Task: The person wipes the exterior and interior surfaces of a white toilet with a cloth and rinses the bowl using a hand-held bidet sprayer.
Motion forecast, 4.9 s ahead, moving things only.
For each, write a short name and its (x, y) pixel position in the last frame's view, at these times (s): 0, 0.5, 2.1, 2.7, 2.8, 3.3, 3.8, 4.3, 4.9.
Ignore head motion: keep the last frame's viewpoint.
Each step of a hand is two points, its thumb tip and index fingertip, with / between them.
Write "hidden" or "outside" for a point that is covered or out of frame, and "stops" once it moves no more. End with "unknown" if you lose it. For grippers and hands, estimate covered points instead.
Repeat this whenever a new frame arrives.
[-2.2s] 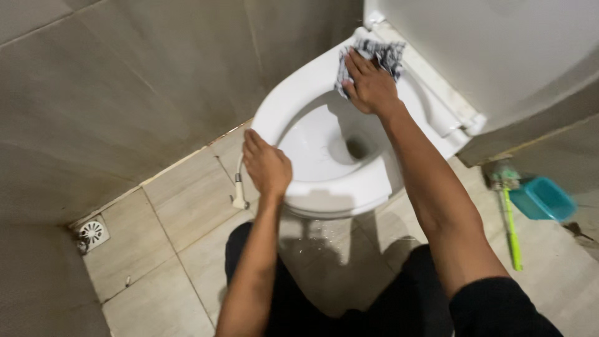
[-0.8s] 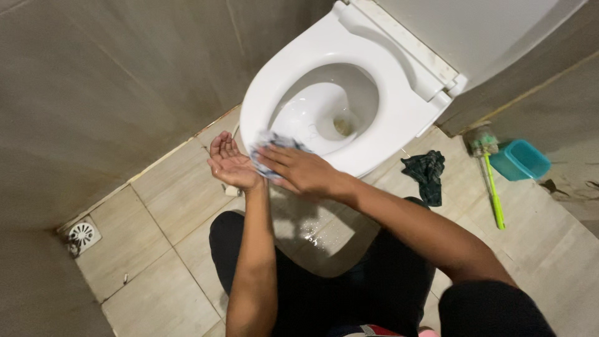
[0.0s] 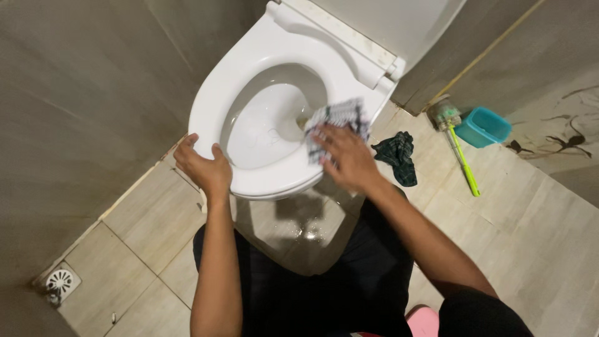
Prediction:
black-and-white checked cloth: (337, 126) (372, 94) (354, 114) (350, 94) (346, 97) (341, 107) (263, 170) (332, 139) (313, 152)
left hand: (216, 148)/(195, 137) (216, 150)/(197, 142) (205, 143)/(188, 136) (198, 143)/(181, 135) (199, 144)/(181, 136) (198, 144)/(180, 134) (203, 147)/(186, 134) (208, 148)/(191, 137) (208, 148)/(190, 137)
right hand: (322, 155)/(315, 132) (369, 117)/(363, 96) outside (313, 112)/(324, 74) (310, 118)/(320, 83) (309, 121)/(310, 98) (232, 198)/(230, 161) (306, 152)/(309, 126) (289, 170)/(286, 143)

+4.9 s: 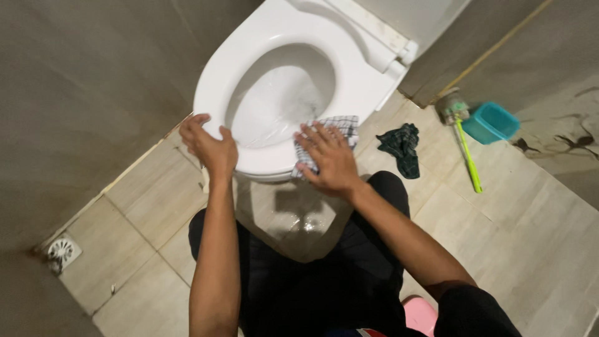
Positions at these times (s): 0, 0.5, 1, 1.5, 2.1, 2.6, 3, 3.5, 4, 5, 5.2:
black-and-white checked cloth: (328, 142) (296, 146) (207, 110) (249, 47) (205, 64) (259, 14) (197, 110) (337, 114) (357, 92) (354, 106) (375, 84)
left hand: (223, 131)/(207, 119) (178, 120)/(192, 114) (189, 142)/(192, 131) (225, 133)/(191, 131) (224, 135)/(202, 133) (229, 134)/(210, 127) (235, 162)/(213, 140) (217, 141)/(187, 133) (228, 135)/(184, 112) stops
right hand: (303, 159)/(302, 132) (262, 169)/(264, 134) (177, 122)/(175, 87) (226, 32)/(236, 14) (177, 72)/(184, 59) (218, 25)/(230, 17) (182, 154)/(180, 142) (308, 142)/(305, 119) (329, 116)/(330, 89) (328, 120)/(337, 92) (343, 100)/(355, 70)

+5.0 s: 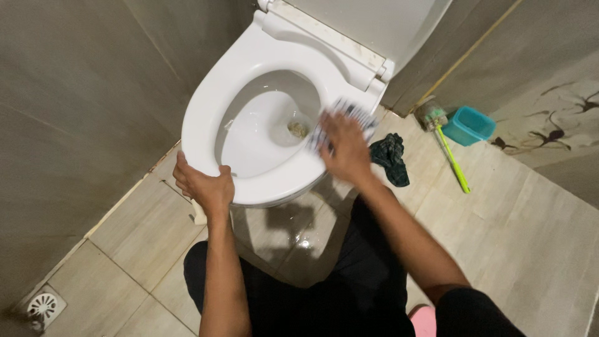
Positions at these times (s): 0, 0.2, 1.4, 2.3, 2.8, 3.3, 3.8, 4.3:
black-and-white checked cloth: (343, 125) (360, 103) (368, 109) (343, 150) (346, 128) (312, 160) (314, 167) (360, 119)
right hand: (321, 142)/(325, 114) (332, 121)/(339, 92) (374, 104)/(392, 89) (340, 150)/(360, 132) (329, 138)/(321, 129) (285, 183)/(281, 166) (281, 187)/(277, 162) (340, 134)/(336, 113)

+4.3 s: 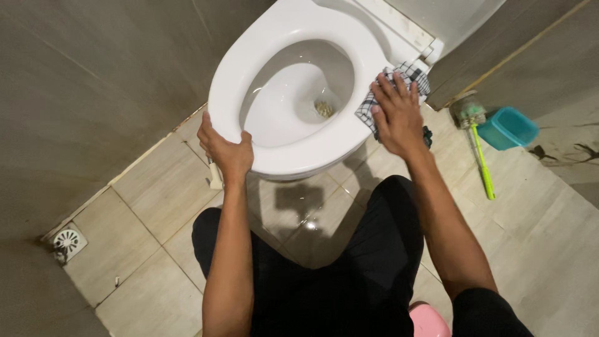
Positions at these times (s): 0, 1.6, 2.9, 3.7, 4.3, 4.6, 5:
black-and-white checked cloth: (394, 95) outside outside outside outside outside outside
left hand: (245, 136)/(203, 113) (250, 133)/(206, 113) (252, 128)/(211, 103) (248, 133)/(206, 108) (251, 135)/(209, 111) (251, 135)/(209, 112) (256, 133)/(214, 114)
right hand: (370, 109)/(369, 86) outside outside outside outside outside outside

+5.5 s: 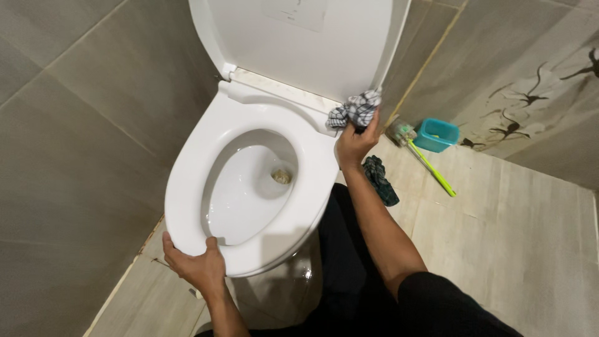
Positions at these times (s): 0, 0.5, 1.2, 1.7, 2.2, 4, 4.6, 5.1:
black-and-white checked cloth: (357, 110) (391, 45) (381, 93) (391, 25) outside outside (251, 54) (286, 59)
left hand: (210, 240)/(162, 236) (214, 246)/(165, 239) (348, 147)/(329, 107) (377, 115)/(338, 90) (371, 121)/(336, 93) (374, 105)/(340, 83) (372, 110)/(343, 81) (369, 118)/(338, 84)
right hand: (354, 115)/(378, 101) (387, 54)/(414, 30) (380, 93)/(398, 79) (396, 36)/outside outside outside (236, 72)/(239, 70) outside

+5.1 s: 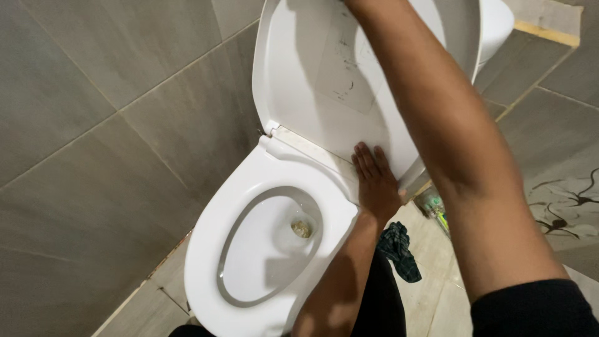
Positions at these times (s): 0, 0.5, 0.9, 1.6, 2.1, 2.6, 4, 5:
black-and-white checked cloth: (323, 118) (371, 133) (427, 151) (408, 202) (391, 218) (328, 193) (177, 268) (319, 317)
left hand: (406, 185)/(375, 149) (407, 189)/(370, 153) (399, 178)/(372, 155) (316, 224)/(299, 190) (220, 228)/(194, 199) (213, 236)/(189, 196) (143, 276)/(144, 267) (205, 274)/(200, 262)

